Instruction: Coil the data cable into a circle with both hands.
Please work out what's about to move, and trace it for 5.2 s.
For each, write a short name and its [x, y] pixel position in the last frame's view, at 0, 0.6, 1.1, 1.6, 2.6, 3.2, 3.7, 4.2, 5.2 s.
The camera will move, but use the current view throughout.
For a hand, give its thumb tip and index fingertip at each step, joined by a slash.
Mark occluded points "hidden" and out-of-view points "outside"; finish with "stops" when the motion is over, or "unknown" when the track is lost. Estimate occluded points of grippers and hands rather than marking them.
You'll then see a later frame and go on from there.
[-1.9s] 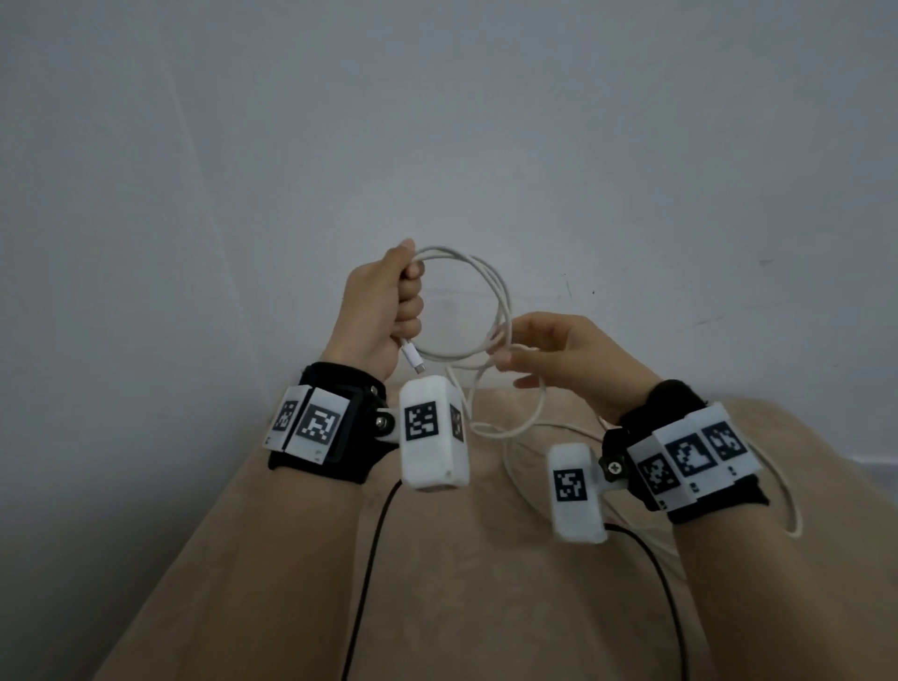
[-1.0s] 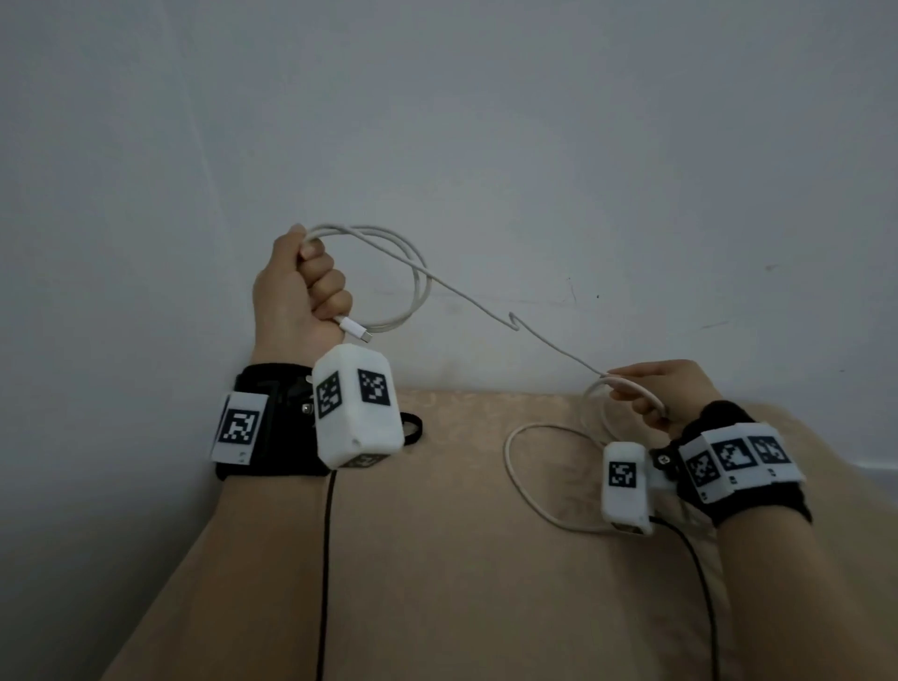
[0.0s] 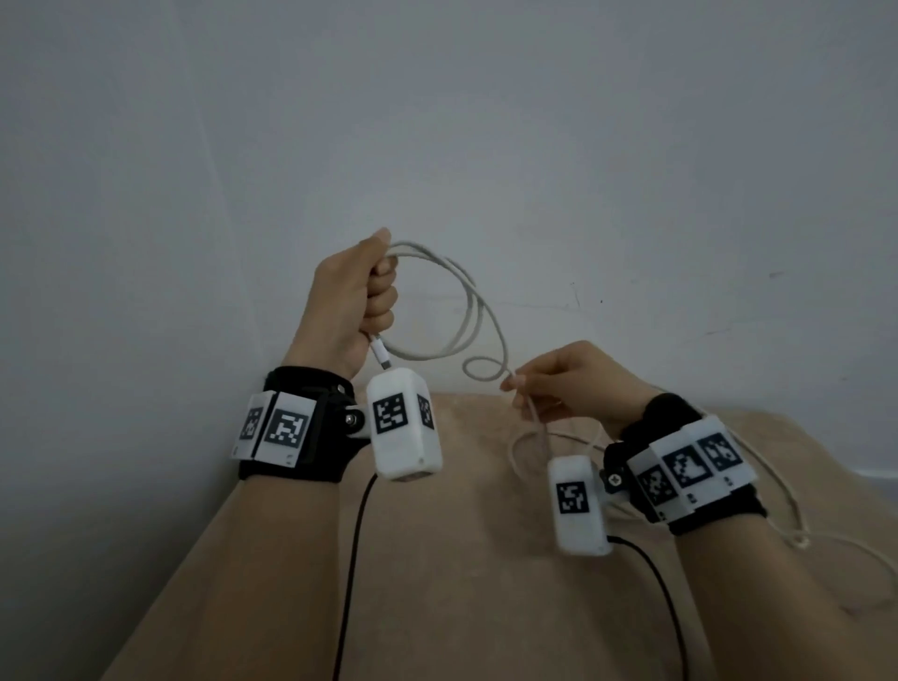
white data cable: [471, 316] [512, 403] [437, 352] [499, 326] [523, 335] [522, 335] [521, 332] [530, 367] [529, 348]
left hand: [388, 233]/[375, 269] [525, 390]/[483, 392] [360, 249]/[332, 287] [419, 238]/[400, 271] [429, 268]/[428, 289] [434, 269]/[434, 291] [425, 270]/[429, 289] [452, 283]/[469, 330] [459, 253]/[432, 297]
right hand: [513, 381]/[507, 395] [524, 340]/[526, 368] [605, 351]/[601, 354] [499, 298]/[453, 346] [541, 296]/[511, 297] [548, 283]/[532, 298] [531, 305]/[506, 296] [529, 325]/[503, 321] [534, 305]/[506, 329]

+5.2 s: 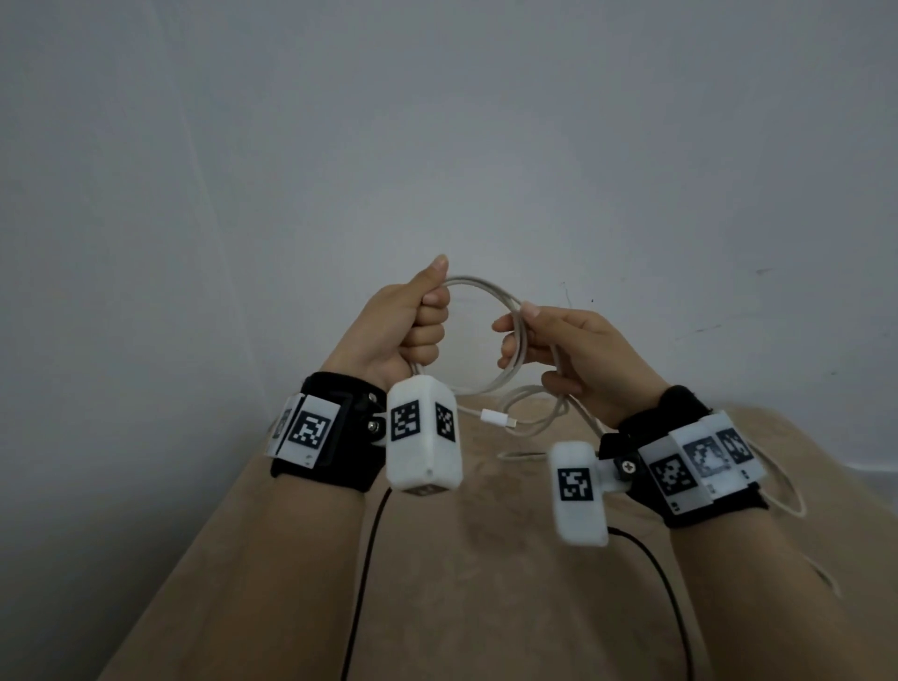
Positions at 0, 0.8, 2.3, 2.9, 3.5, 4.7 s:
white data cable: [519, 348] [495, 316] [530, 317] [505, 304] [489, 329] [504, 347]
left hand: [448, 254]/[421, 299] [386, 238]/[397, 281] [426, 247]/[433, 290] [389, 245]/[408, 284] [387, 266]/[400, 297] [419, 264]/[448, 300]
right hand: [524, 304]/[496, 329] [538, 273]/[528, 300] [513, 336]/[495, 299] [480, 323]/[515, 292] [503, 316]/[515, 320] [514, 311]/[512, 338]

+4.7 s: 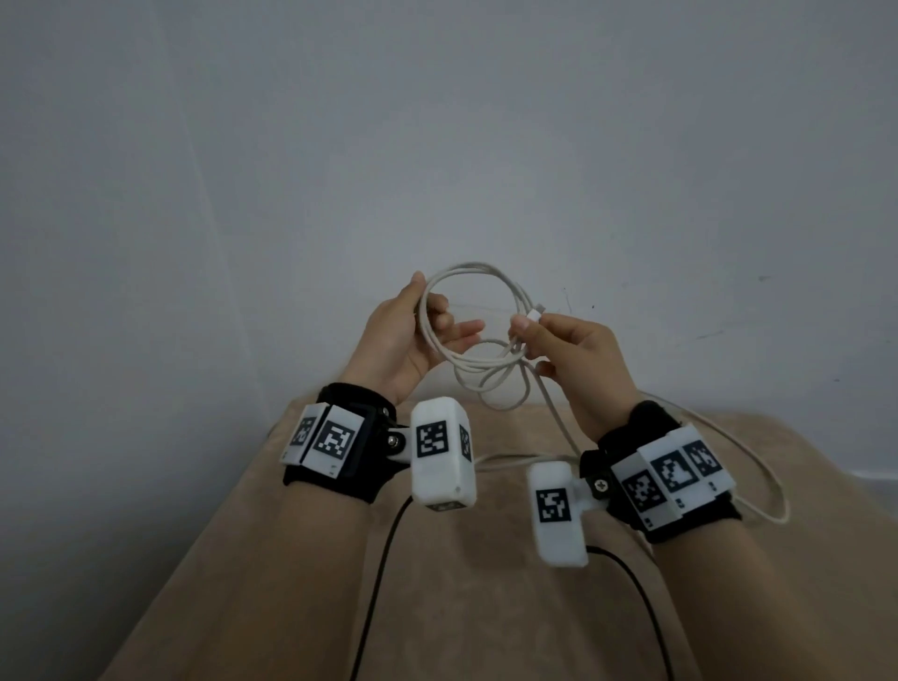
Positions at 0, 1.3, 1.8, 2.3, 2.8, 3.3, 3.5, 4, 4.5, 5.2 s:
white data cable: [505, 354] [512, 362] [517, 393] [527, 366] [523, 380] [493, 373] [528, 398] [514, 341] [460, 317] [488, 353]
left hand: [420, 270]/[448, 306] [430, 280]/[431, 309] [466, 300]/[480, 327] [447, 281]/[458, 312] [470, 317]/[471, 349] [420, 280]/[430, 317] [471, 315]/[469, 350] [441, 276]/[453, 302] [393, 278]/[405, 293] [415, 276]/[421, 307]
right hand: [515, 318]/[512, 345] [543, 313]/[538, 331] [520, 345]/[519, 363] [546, 306]/[517, 341] [564, 311]/[547, 322] [576, 335]/[575, 347] [546, 326]/[543, 336] [474, 403]/[475, 401] [492, 369]/[481, 373] [558, 361]/[546, 349]

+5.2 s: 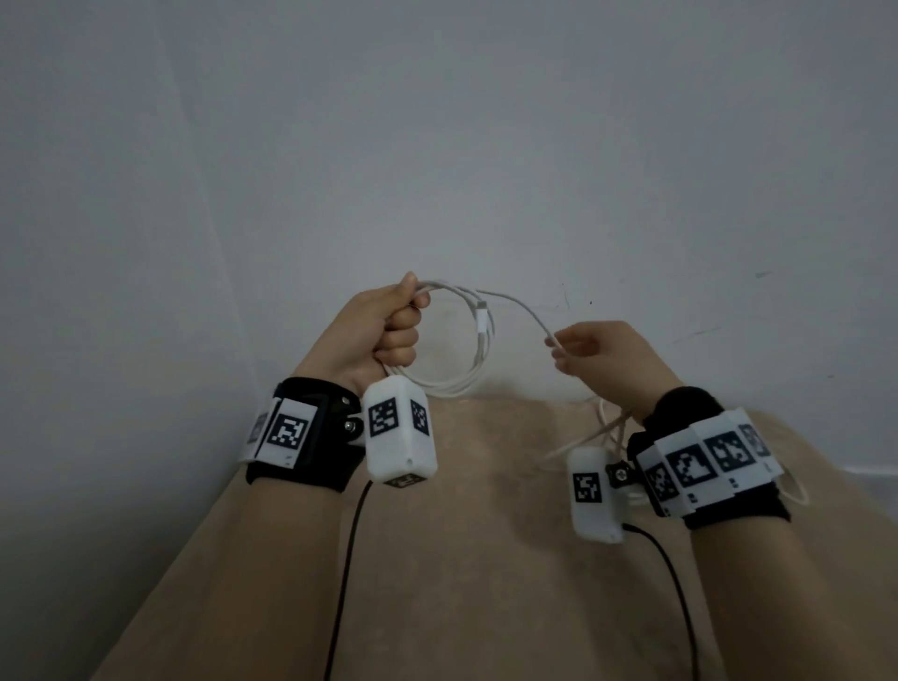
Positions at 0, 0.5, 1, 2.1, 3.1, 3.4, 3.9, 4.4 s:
white data cable: [485, 348] [536, 389] [507, 343] [517, 332] [540, 413] [547, 394] [539, 364] [524, 417]
left hand: [413, 271]/[419, 301] [486, 306]/[481, 342] [434, 261]/[441, 295] [429, 254]/[446, 281] [522, 338]/[498, 385] [506, 305]/[481, 353] [471, 275]/[455, 318] [513, 320]/[484, 366]
right hand: [555, 356]/[544, 345] [517, 282]/[487, 335] [550, 275]/[535, 311] [520, 287]/[487, 295] [493, 350]/[471, 361] [509, 320]/[485, 342] [521, 310]/[497, 324] [491, 346]/[482, 373]

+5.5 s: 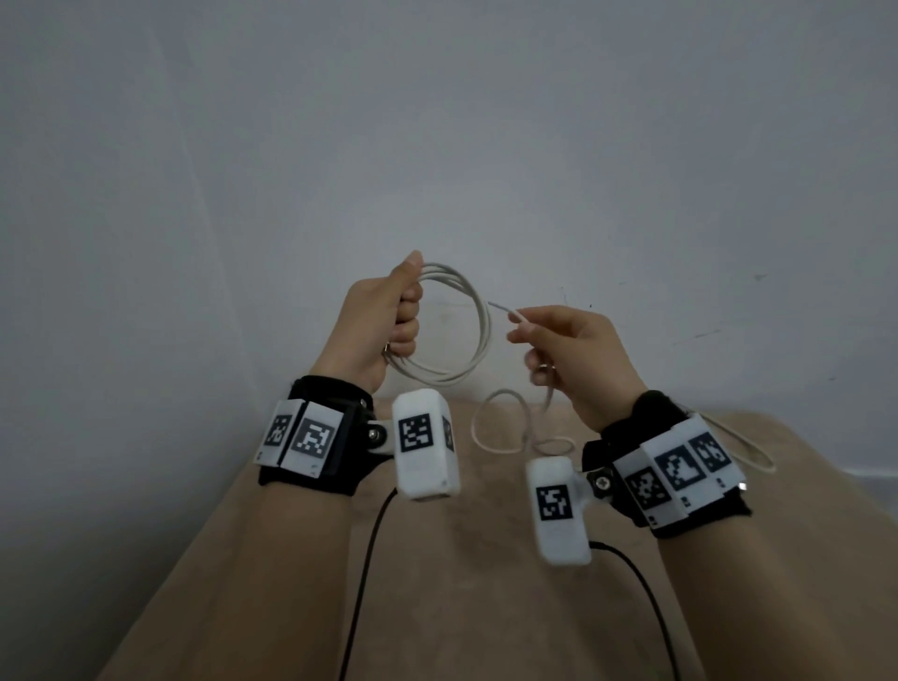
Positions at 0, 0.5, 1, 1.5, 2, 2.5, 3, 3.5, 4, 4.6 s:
white data cable: [484, 334] [503, 317] [519, 343] [519, 330] [507, 323] [511, 323] [532, 349] [520, 414] [508, 372] [517, 417]
left hand: [419, 251]/[402, 294] [412, 232]/[405, 278] [450, 257]/[434, 299] [434, 242]/[425, 288] [409, 248]/[409, 289] [414, 257]/[414, 295] [444, 288]/[449, 316] [520, 319]/[482, 374] [465, 282]/[437, 324] [507, 323]/[483, 371]
right hand: [525, 326]/[511, 319] [537, 322]/[520, 330] [552, 290]/[553, 309] [535, 296]/[535, 308] [518, 286]/[489, 310] [522, 290]/[499, 315] [529, 302]/[522, 328] [484, 341]/[488, 376] [495, 346]/[482, 354] [479, 359]/[484, 388]

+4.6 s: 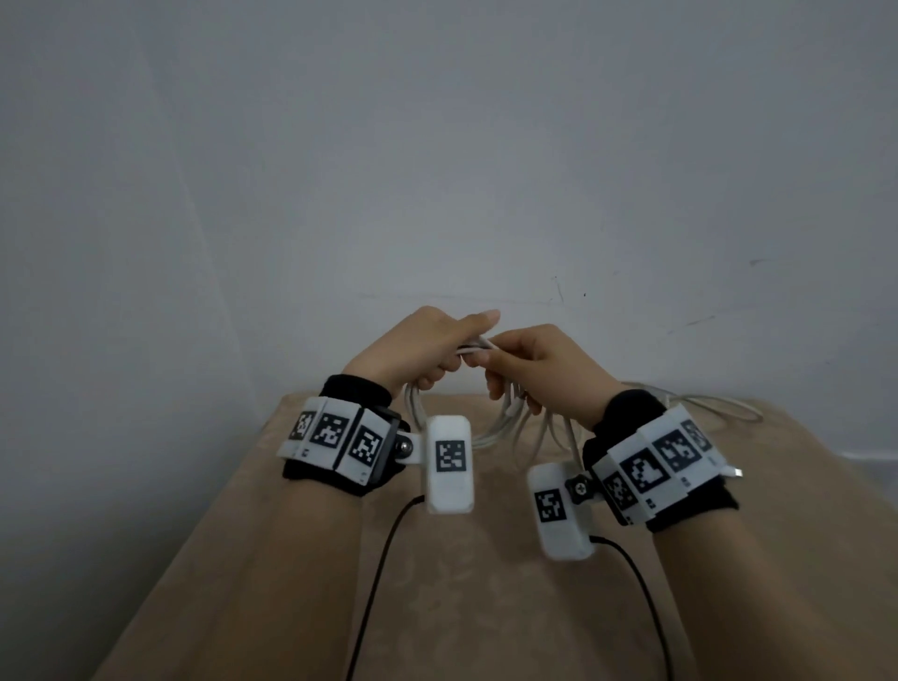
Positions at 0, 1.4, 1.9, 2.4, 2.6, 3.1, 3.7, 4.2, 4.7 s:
white data cable: [511, 407] [458, 333] [462, 342] [504, 355] [481, 330] [425, 307] [412, 297] [463, 333] [496, 353]
left hand: [499, 313]/[475, 362] [400, 268]/[365, 296] [429, 292]/[405, 319] [456, 266]/[436, 293] [428, 243]/[414, 271] [382, 263]/[364, 301] [311, 231]/[299, 265] [413, 263]/[386, 286] [445, 266]/[403, 304]
right hand: [471, 350]/[478, 380] [588, 343]/[566, 342] [506, 310]/[494, 326] [497, 375]/[497, 383] [466, 406]/[461, 408] [531, 302]/[517, 316] [622, 353]/[603, 356] [470, 331]/[478, 297] [513, 294]/[504, 298]

